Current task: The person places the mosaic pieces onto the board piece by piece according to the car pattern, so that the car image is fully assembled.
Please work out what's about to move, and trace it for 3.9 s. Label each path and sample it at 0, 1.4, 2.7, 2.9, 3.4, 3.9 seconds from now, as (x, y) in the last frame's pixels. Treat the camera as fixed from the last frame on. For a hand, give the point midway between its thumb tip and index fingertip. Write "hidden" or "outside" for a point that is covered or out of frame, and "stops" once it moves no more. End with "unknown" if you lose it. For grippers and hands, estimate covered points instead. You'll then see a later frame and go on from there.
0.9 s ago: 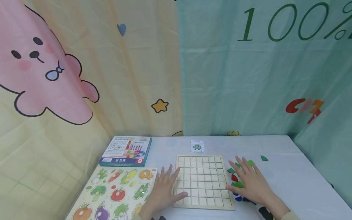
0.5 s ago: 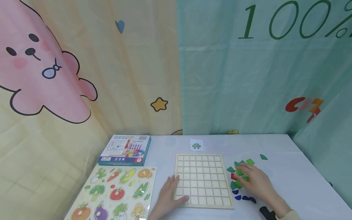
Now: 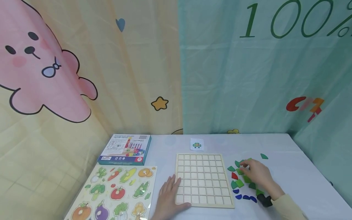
dark green quarter-circle tile: (238, 164) (234, 162) (197, 169) stops
right hand: (240, 169) (235, 164) (196, 168) stops

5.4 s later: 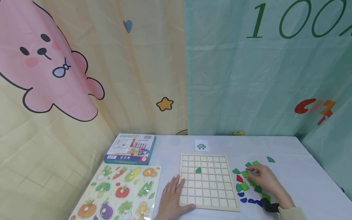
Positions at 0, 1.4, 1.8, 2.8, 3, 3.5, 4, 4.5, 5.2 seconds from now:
light green square tile: (245, 174) (245, 174) (246, 175) (234, 170) (222, 169) (206, 169) stops
right hand: (246, 175) (245, 175) (246, 177) (232, 170) (221, 169) (206, 169) (205, 170) (205, 171) (215, 171)

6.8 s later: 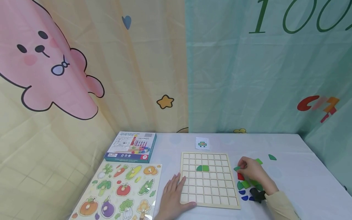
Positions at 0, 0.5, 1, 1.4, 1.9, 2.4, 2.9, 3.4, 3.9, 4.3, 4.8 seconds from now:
dark green quarter-circle tile: (237, 169) (240, 165) (226, 164) (217, 167) (212, 166) stops
right hand: (238, 170) (238, 166) (224, 166) (219, 168) (214, 168) (213, 166) (214, 169) (213, 171) (213, 170) (228, 167) (251, 166)

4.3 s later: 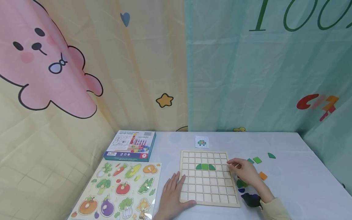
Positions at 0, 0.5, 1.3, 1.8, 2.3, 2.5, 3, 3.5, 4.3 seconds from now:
dark green quarter-circle tile: (250, 161) (249, 161) (246, 167) (246, 168) (247, 168) (246, 166) (234, 162) (214, 168) (194, 172)
right hand: (227, 166) (250, 164) (247, 171) (247, 170) (247, 171) (245, 169) (232, 165) (212, 170) (194, 172)

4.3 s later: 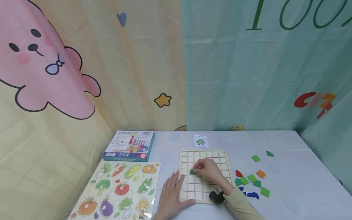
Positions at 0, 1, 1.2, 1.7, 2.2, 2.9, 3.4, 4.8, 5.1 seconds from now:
light green square tile: (252, 178) (252, 178) (252, 178) (252, 178) (252, 178) (252, 178) (252, 178) (250, 176) (246, 172)
right hand: (193, 171) (191, 172) (191, 172) (194, 173) (209, 173) (242, 178) (251, 180) (249, 177) (244, 171)

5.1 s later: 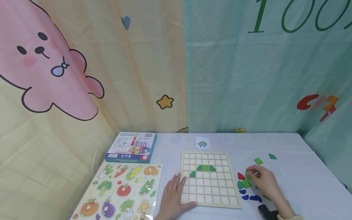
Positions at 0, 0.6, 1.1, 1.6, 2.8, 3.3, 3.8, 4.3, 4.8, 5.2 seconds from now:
light green square tile: (249, 174) (219, 173) (203, 174) (200, 174) stops
right hand: (247, 174) (218, 173) (202, 173) (198, 173) (200, 175) (214, 175) (247, 172) (263, 173) (263, 178) (263, 179)

